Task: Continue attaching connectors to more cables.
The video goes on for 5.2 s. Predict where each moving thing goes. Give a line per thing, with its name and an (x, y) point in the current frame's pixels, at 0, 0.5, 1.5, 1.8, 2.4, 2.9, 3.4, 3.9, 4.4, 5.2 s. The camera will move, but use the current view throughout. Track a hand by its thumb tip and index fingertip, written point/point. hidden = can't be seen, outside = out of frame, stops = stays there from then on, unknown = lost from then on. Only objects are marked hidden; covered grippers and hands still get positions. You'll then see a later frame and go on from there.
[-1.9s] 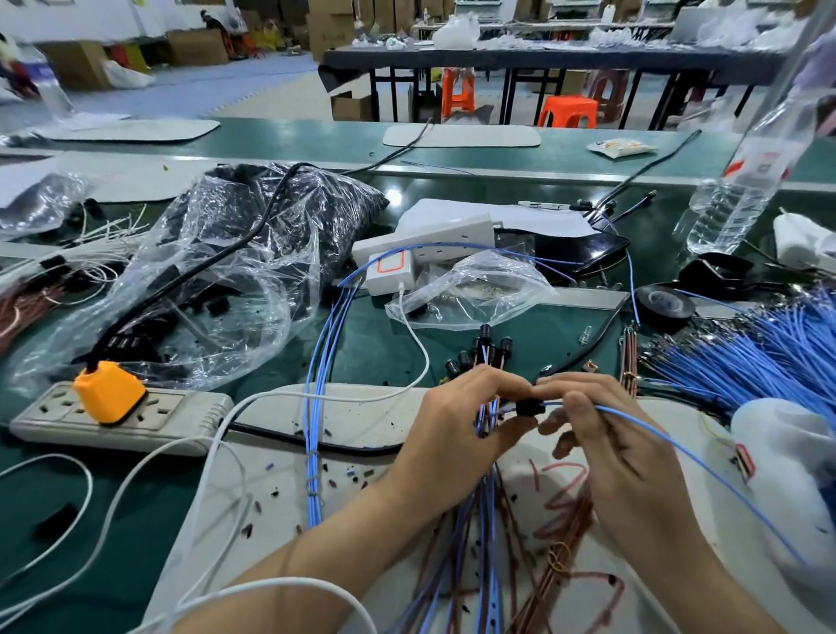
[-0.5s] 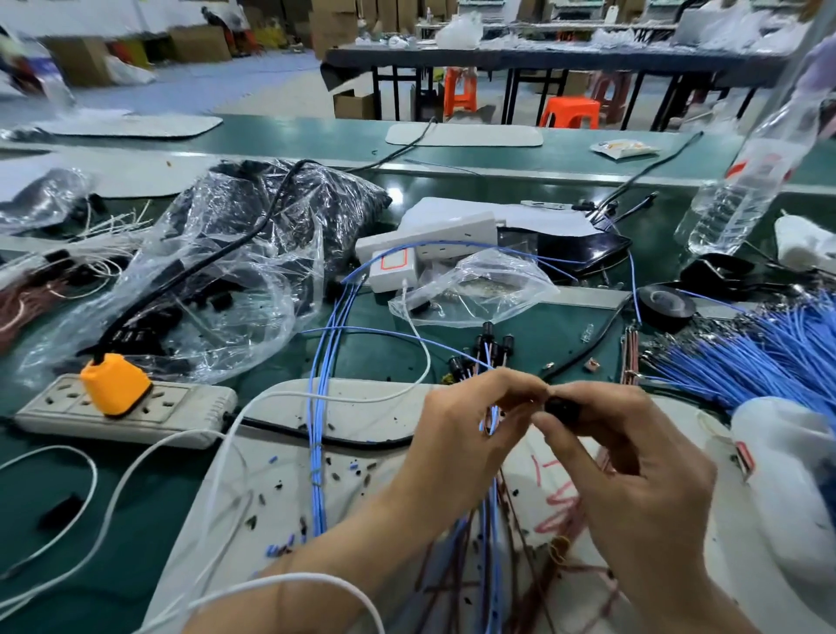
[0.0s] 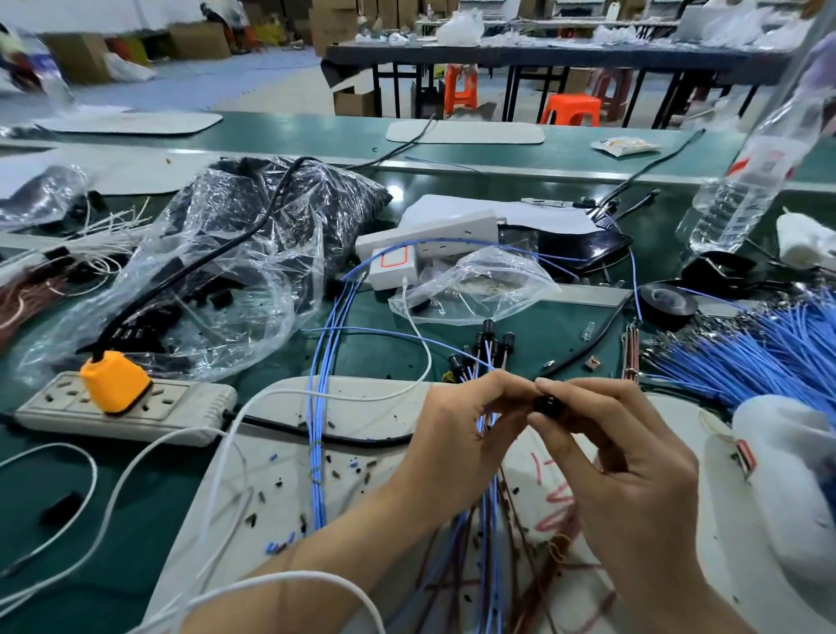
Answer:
black socket connector: (549, 405) (546, 409) (519, 381) (531, 391) (584, 464) (572, 456) (532, 394) (516, 387) (517, 391) (532, 406)
blue wire: (418, 339) (419, 338) (409, 330) (412, 332) (444, 350) (441, 348) (413, 334) (402, 335) (402, 336) (410, 351)
brown wire: hidden hidden hidden (615, 433) (633, 382) (598, 388) (711, 358) (651, 374) stops
left hand: (525, 400)/(533, 386) (530, 411)/(533, 398) (525, 388)/(527, 361) (530, 399)/(537, 374) (573, 468)/(593, 443) (563, 458)/(579, 435) (534, 402)/(542, 384) (518, 394)/(525, 375) (518, 396)/(528, 378) (528, 411)/(545, 376)
right hand: (534, 417)/(545, 382) (530, 418)/(544, 395) (598, 397)/(625, 406) (608, 414)/(623, 431) (646, 366)/(647, 372) (589, 378)/(564, 391) (738, 334)/(696, 337) (691, 352)/(626, 353) (682, 356)/(627, 360) (672, 361)/(618, 368)

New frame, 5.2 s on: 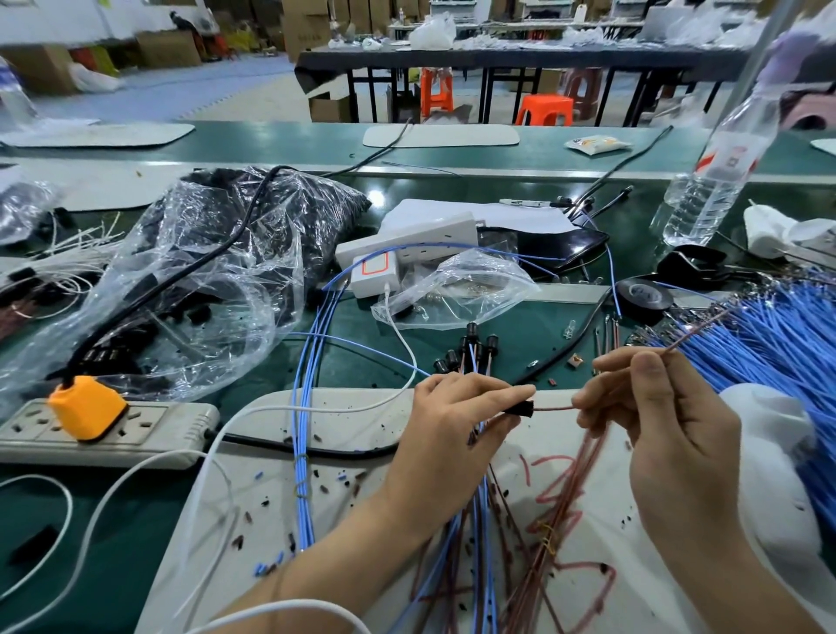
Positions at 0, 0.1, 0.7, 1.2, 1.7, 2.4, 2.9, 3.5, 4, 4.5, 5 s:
black socket connector: (519, 409) (520, 411) (502, 404) (501, 403) (504, 404) (499, 395) (460, 362) (413, 324) (511, 394) (500, 391) (523, 404)
blue wire: (395, 359) (395, 360) (388, 355) (389, 357) (384, 369) (379, 382) (347, 373) (328, 364) (379, 388) (373, 383) (381, 388)
brown wire: (627, 376) (628, 377) (680, 387) (673, 406) (684, 458) (683, 412) (489, 438) (470, 396) (510, 377) (558, 403) hidden
left hand: (515, 413)/(530, 379) (516, 414)/(531, 379) (508, 406)/(505, 389) (507, 407)/(500, 388) (520, 411)/(509, 394) (518, 400)/(498, 380) (444, 349)/(445, 325) (431, 329)/(430, 315) (535, 410)/(533, 385) (516, 388)/(503, 368) (531, 409)/(525, 383)
right hand: (651, 359)/(599, 368) (651, 359)/(600, 368) (607, 383)/(573, 391) (589, 395)/(557, 387) (559, 403)/(535, 397) (516, 417)/(502, 389) (499, 511)/(518, 508) (492, 456)/(508, 464) (488, 425)/(525, 452) (524, 408)/(544, 374) (524, 414)/(513, 399)

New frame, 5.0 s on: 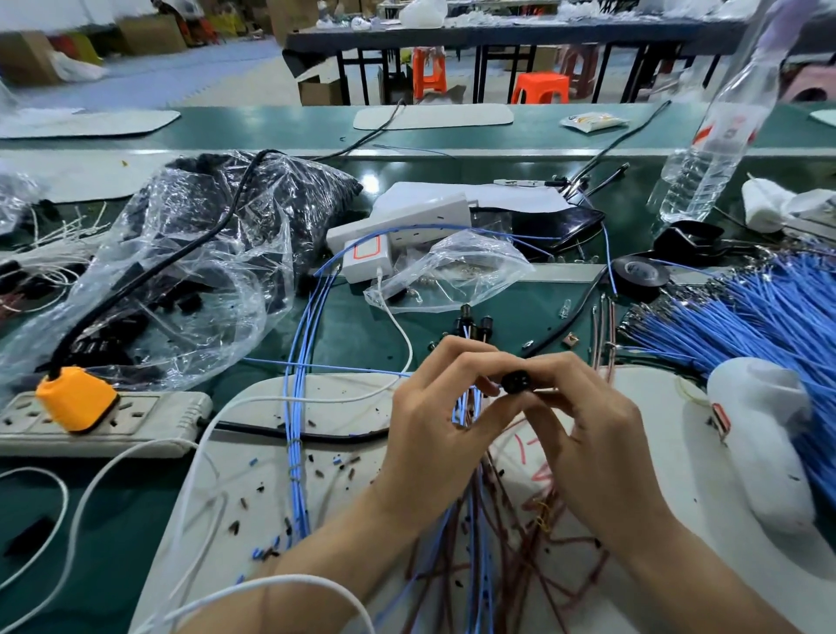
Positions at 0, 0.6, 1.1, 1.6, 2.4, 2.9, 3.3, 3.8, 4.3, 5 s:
black socket connector: (516, 382) (519, 385) (519, 389) (520, 386) (518, 388) (514, 392) (454, 341) (445, 335) (450, 341) (501, 378)
blue wire: (372, 370) (372, 371) (373, 372) (374, 372) (380, 373) (378, 371) (348, 353) (341, 347) (341, 346) (372, 355)
small clear bulb: hidden hidden hidden hidden hidden hidden hidden hidden (419, 281) (517, 375)
left hand: (524, 386)/(517, 361) (519, 389)/(517, 364) (519, 390)/(517, 366) (526, 392)/(519, 366) (531, 391)/(522, 366) (525, 393)/(521, 375) (468, 343)/(465, 334) (460, 337)/(453, 327) (462, 342)/(457, 330) (516, 388)/(514, 366)
right hand: (517, 392)/(506, 377) (523, 388)/(503, 375) (513, 390)/(499, 381) (511, 394)/(503, 387) (502, 397)/(491, 383) (495, 397)/(491, 391) (516, 362)/(505, 346) (430, 287)/(423, 276) (429, 289)/(422, 278) (526, 372)/(527, 361)

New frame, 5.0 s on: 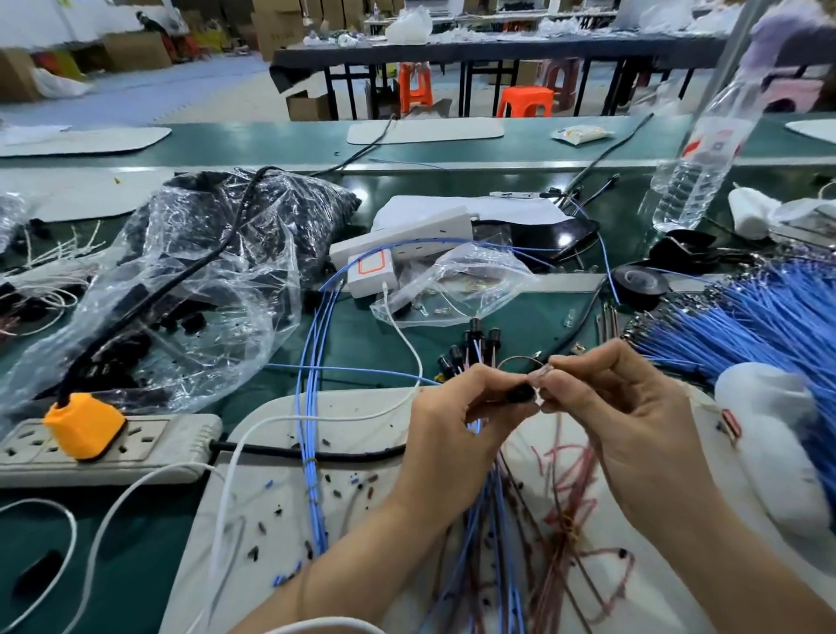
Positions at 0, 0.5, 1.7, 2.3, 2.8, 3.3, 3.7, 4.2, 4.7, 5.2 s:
black socket connector: (520, 392) (519, 395) (536, 425) (528, 401) (536, 403) (551, 411) (688, 330) (675, 350) (595, 343) (521, 336)
blue wire: (389, 373) (390, 375) (400, 379) (396, 358) (397, 370) (403, 372) (496, 342) (486, 476) (471, 478) (457, 479)
brown wire: (522, 358) (519, 363) (537, 378) (545, 363) (542, 369) (581, 399) (620, 428) (594, 442) hidden hidden
left hand: (535, 401)/(533, 379) (537, 406)/(531, 389) (550, 432)/(544, 415) (531, 403)/(539, 385) (538, 402)/(552, 388) (556, 407)/(566, 364) (492, 348)/(503, 320) (478, 519)/(548, 509) (339, 350)/(334, 339) (284, 342)/(294, 339)
right hand: (549, 386)/(549, 375) (534, 400)/(540, 387) (555, 433)/(560, 426) (544, 407)/(550, 409) (566, 401)/(496, 385) (581, 412)/(513, 397) (738, 329)/(640, 311) (651, 328)/(637, 331) (497, 326)/(523, 293) (510, 351)/(510, 325)

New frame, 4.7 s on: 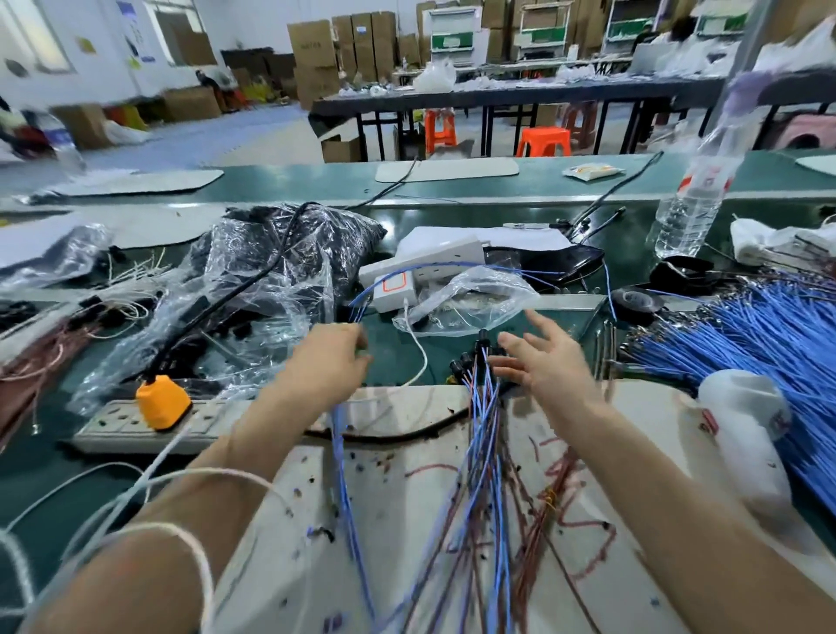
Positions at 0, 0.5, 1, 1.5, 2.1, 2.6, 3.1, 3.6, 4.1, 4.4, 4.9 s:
black socket connector: (579, 343) (516, 337) stops
black socket connector: hidden hidden hidden hidden hidden (485, 362) (471, 352) (472, 363) (469, 364) (471, 367) (491, 378)
blue wire: hidden hidden (597, 363) (604, 344) (588, 365) (635, 357) (612, 339) (628, 368) (619, 397) (595, 417) (628, 414)
left hand: (365, 354)/(361, 345) (319, 345)/(328, 343) (445, 411)/(448, 410) (316, 311)/(311, 331) (264, 339)/(266, 334) (495, 377)/(492, 365) (480, 366)/(477, 348) (482, 371)/(480, 354) (481, 371)/(478, 354) (486, 371)/(481, 357) (498, 387)/(480, 379)
right hand: (500, 334)/(526, 308) (512, 356)/(512, 334) (474, 359)/(449, 357) (614, 326)/(590, 322) (604, 312)/(576, 344) (657, 315)/(606, 342) (544, 342)/(531, 344) (551, 328)/(532, 319) (534, 339)/(514, 329) (516, 347)/(497, 341) (502, 355)/(487, 335)

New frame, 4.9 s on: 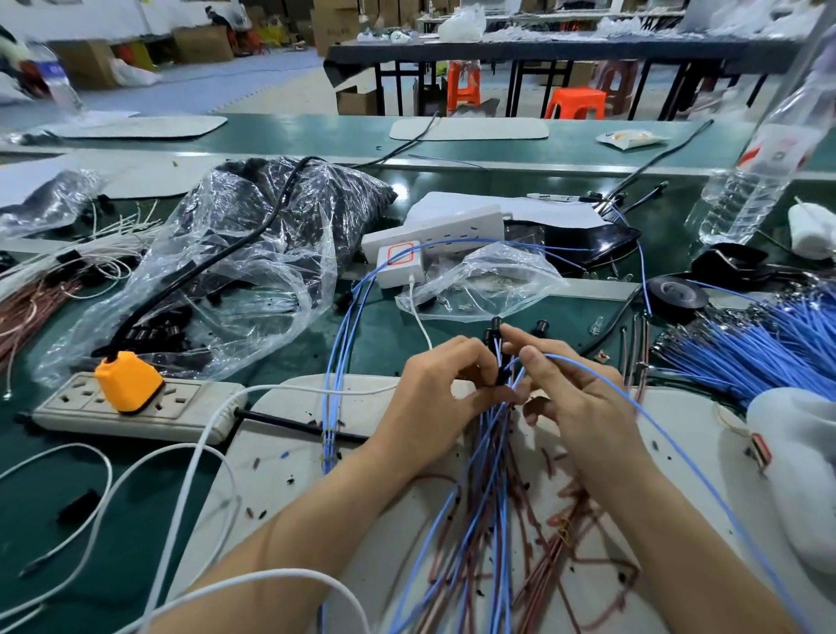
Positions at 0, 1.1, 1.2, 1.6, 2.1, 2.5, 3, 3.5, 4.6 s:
black socket connector: (503, 375) (512, 359) (509, 363) (514, 367) (515, 370) (511, 374) (512, 372) (490, 355) (492, 357)
blue wire: (666, 438) (377, 345) (372, 343) (375, 344) (377, 345) (377, 344) (376, 339) (358, 329) (353, 320)
left hand: (510, 387)/(489, 376) (500, 362)/(503, 344) (500, 363)/(501, 352) (497, 370)/(493, 367) (497, 373)/(494, 374) (494, 378)/(494, 382) (486, 368)/(490, 370) (496, 361)/(493, 344) (495, 368)/(495, 352)
right hand: (519, 351)/(503, 327) (498, 362)/(513, 348) (498, 363)/(510, 352) (495, 367)/(513, 359) (497, 368)/(516, 364) (492, 371)/(511, 365) (488, 371)/(509, 356) (558, 325)/(562, 332) (630, 391)/(638, 370)

